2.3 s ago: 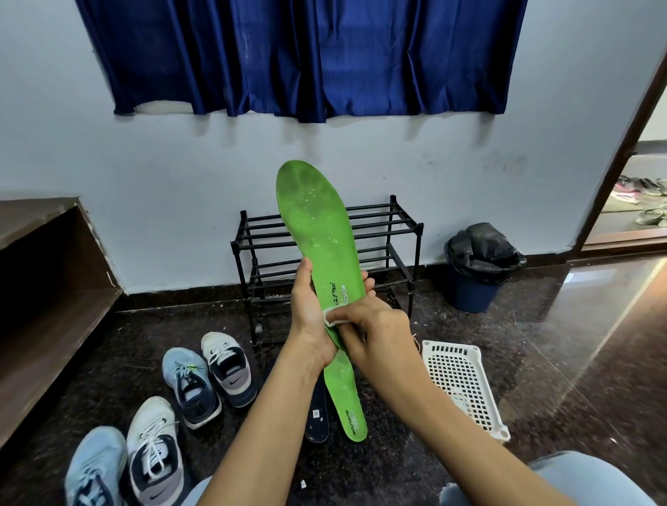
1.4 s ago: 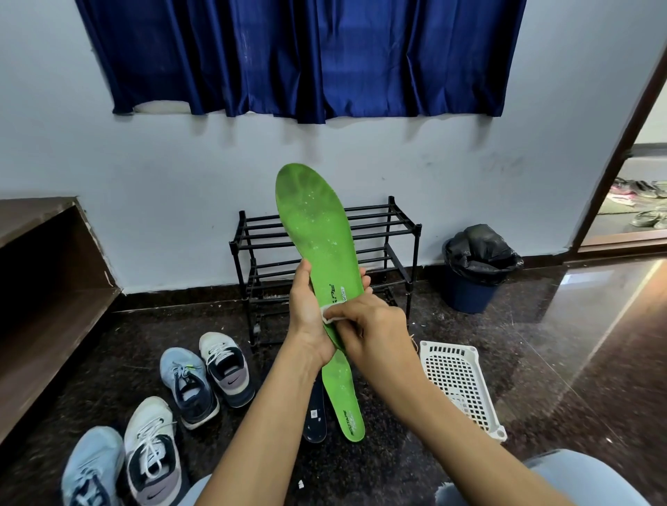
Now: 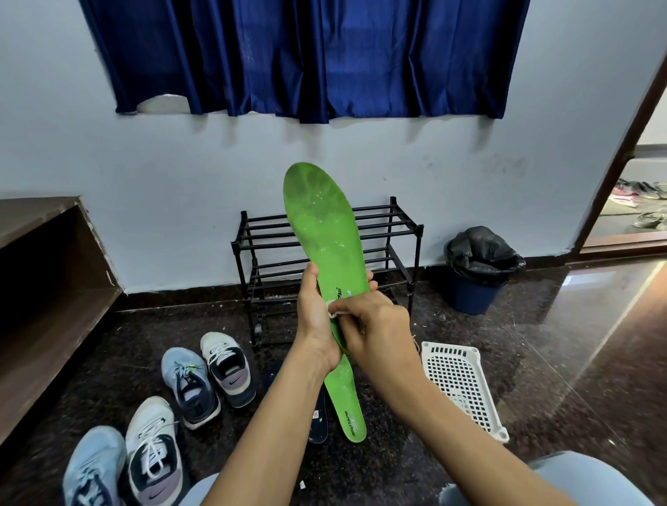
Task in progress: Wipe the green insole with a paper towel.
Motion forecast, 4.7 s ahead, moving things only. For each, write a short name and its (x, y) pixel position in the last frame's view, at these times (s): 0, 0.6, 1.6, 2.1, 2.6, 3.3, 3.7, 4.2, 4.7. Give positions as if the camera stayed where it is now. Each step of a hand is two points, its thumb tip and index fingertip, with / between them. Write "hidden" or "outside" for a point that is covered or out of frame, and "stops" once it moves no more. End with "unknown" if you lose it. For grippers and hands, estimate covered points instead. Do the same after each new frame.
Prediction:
green insole: (332, 258) (343, 262) (333, 260) (328, 254) (331, 252) (318, 248) (322, 249) (326, 252) (328, 254)
small folded white paper towel: (332, 309) (337, 295) (330, 307) (328, 316) (331, 323) (337, 337) (341, 319) (343, 316) (345, 314)
left hand: (317, 260)/(372, 274) (325, 264)/(372, 273) (313, 260)/(371, 277) (307, 255)/(368, 274) (307, 255)/(365, 272) (294, 252)/(354, 263) (299, 253)/(358, 267) (305, 255)/(361, 269) (309, 255)/(363, 270)
right hand: (345, 317)/(329, 307) (351, 300)/(335, 292) (344, 316)/(326, 305) (343, 325)/(326, 317) (345, 330)/(328, 324) (355, 348)/(338, 343) (356, 333)/(342, 329) (361, 335)/(345, 328) (362, 336)/(348, 328)

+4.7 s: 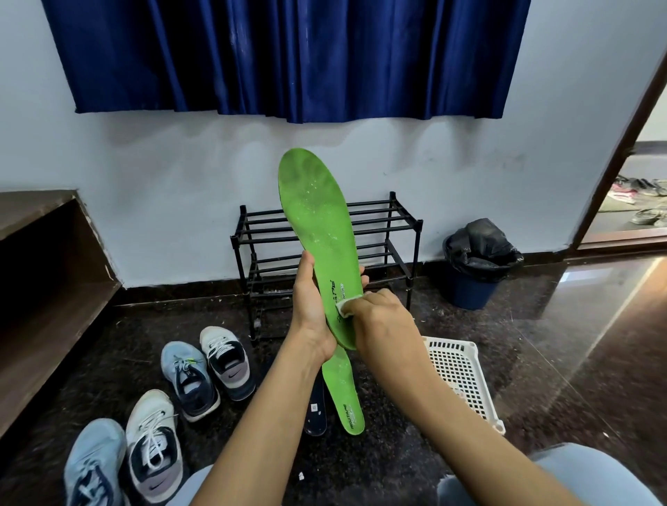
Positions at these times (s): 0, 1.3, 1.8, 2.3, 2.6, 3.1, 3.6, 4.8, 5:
green insole: (327, 247) (340, 257) (337, 257) (342, 259) (354, 265) (341, 261) (340, 262) (354, 272) (354, 271)
small folded white paper towel: (344, 308) (354, 296) (347, 300) (346, 301) (354, 287) (341, 300) (338, 300) (339, 298) (338, 293)
left hand: (308, 248)/(363, 264) (321, 253)/(371, 275) (314, 250)/(373, 273) (316, 256)/(373, 270) (333, 260)/(382, 278) (321, 256)/(374, 273) (318, 256)/(374, 274) (329, 264)/(376, 281) (328, 264)/(370, 276)
right hand: (361, 329)/(348, 321) (367, 311)/(355, 306) (363, 315)/(350, 308) (360, 313)/(349, 310) (368, 299)/(355, 292) (357, 304)/(342, 302) (350, 306)/(336, 301) (353, 307)/(337, 299) (353, 302)/(339, 296)

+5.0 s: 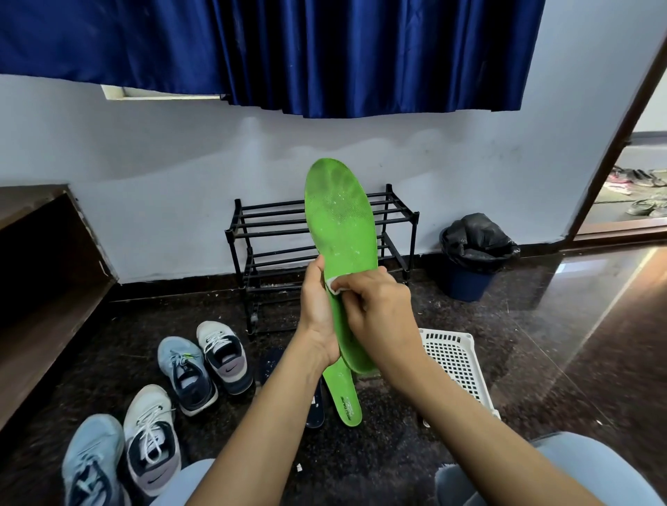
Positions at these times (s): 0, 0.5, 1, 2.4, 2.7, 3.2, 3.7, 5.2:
green insole: (348, 263) (351, 264) (351, 262) (349, 264) (352, 264) (348, 264) (350, 261) (363, 276)
small folded white paper towel: (332, 286) (335, 281) (336, 278) (334, 282) (339, 276) (339, 280) (342, 285) (365, 288)
left hand: (322, 256)/(364, 269) (326, 258)/(372, 269) (327, 256)/(374, 268) (324, 257)/(371, 270) (330, 258)/(372, 269) (326, 255)/(370, 269) (327, 253)/(374, 268) (342, 266)/(388, 286)
right hand: (348, 295)/(333, 288) (349, 289)/(334, 280) (351, 290)/(336, 277) (349, 293)/(334, 282) (353, 284)/(340, 275) (354, 294)/(339, 282) (354, 296)/(343, 287) (374, 294)/(365, 287)

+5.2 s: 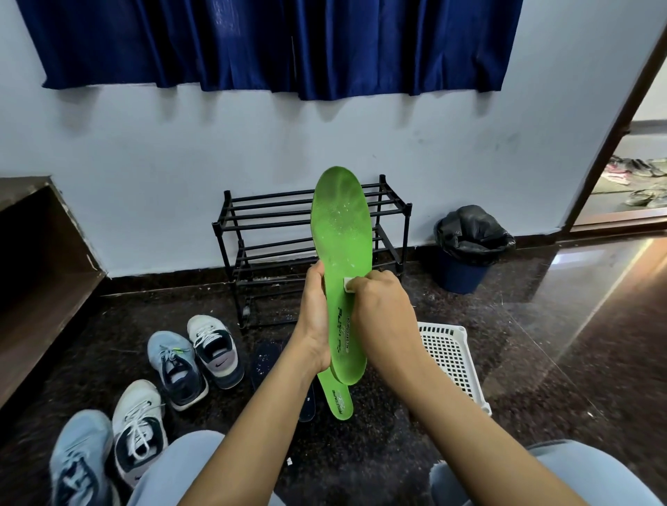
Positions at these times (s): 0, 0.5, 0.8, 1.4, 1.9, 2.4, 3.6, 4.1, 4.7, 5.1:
green insole: (345, 271) (342, 264) (346, 259) (354, 259) (350, 254) (351, 250) (337, 253) (335, 259) (331, 265) (335, 270)
small folded white paper towel: (349, 284) (348, 276) (355, 273) (366, 260) (351, 267) (352, 258) (341, 260) (340, 265) (340, 270) (346, 272)
left hand: (324, 261)/(370, 282) (323, 250)/(366, 270) (328, 247)/(374, 266) (336, 248)/(380, 267) (331, 241)/(376, 257) (334, 242)/(377, 256) (323, 243)/(364, 261) (316, 239)/(362, 257) (314, 245)/(360, 273) (309, 230)/(366, 262)
right hand: (358, 290)/(349, 282) (359, 277)/(351, 271) (365, 274)/(358, 270) (377, 278)/(371, 276) (362, 276)/(353, 271) (364, 266)/(354, 259) (349, 268)/(341, 264) (351, 274)/(343, 268) (353, 281)/(345, 273) (359, 287)/(350, 277)

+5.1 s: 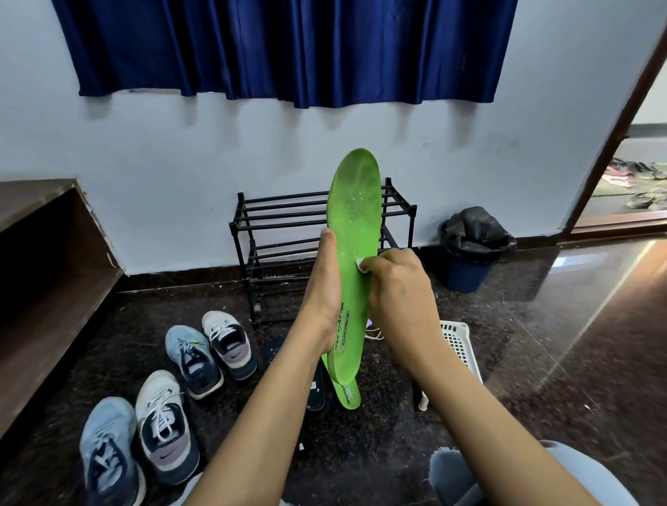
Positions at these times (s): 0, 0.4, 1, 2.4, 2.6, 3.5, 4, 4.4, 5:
green insole: (352, 262) (354, 263) (349, 267) (356, 276) (354, 273) (360, 277) stops
small folded white paper towel: (361, 265) (367, 260) (354, 276) (354, 268) (347, 274) (349, 262) (352, 260) (345, 262) (340, 269)
left hand: (330, 227)/(379, 256) (330, 235)/(380, 256) (325, 240)/(374, 258) (334, 249)/(377, 266) (329, 244)/(373, 257) (337, 249)/(378, 260) (338, 253)/(382, 264) stops
right hand: (373, 278)/(364, 269) (381, 274)/(370, 264) (365, 283)/(357, 277) (365, 276)/(357, 270) (358, 282)/(349, 278) (358, 272)/(349, 264) (361, 269)/(352, 260) (355, 270)/(343, 262) (353, 281)/(338, 269)

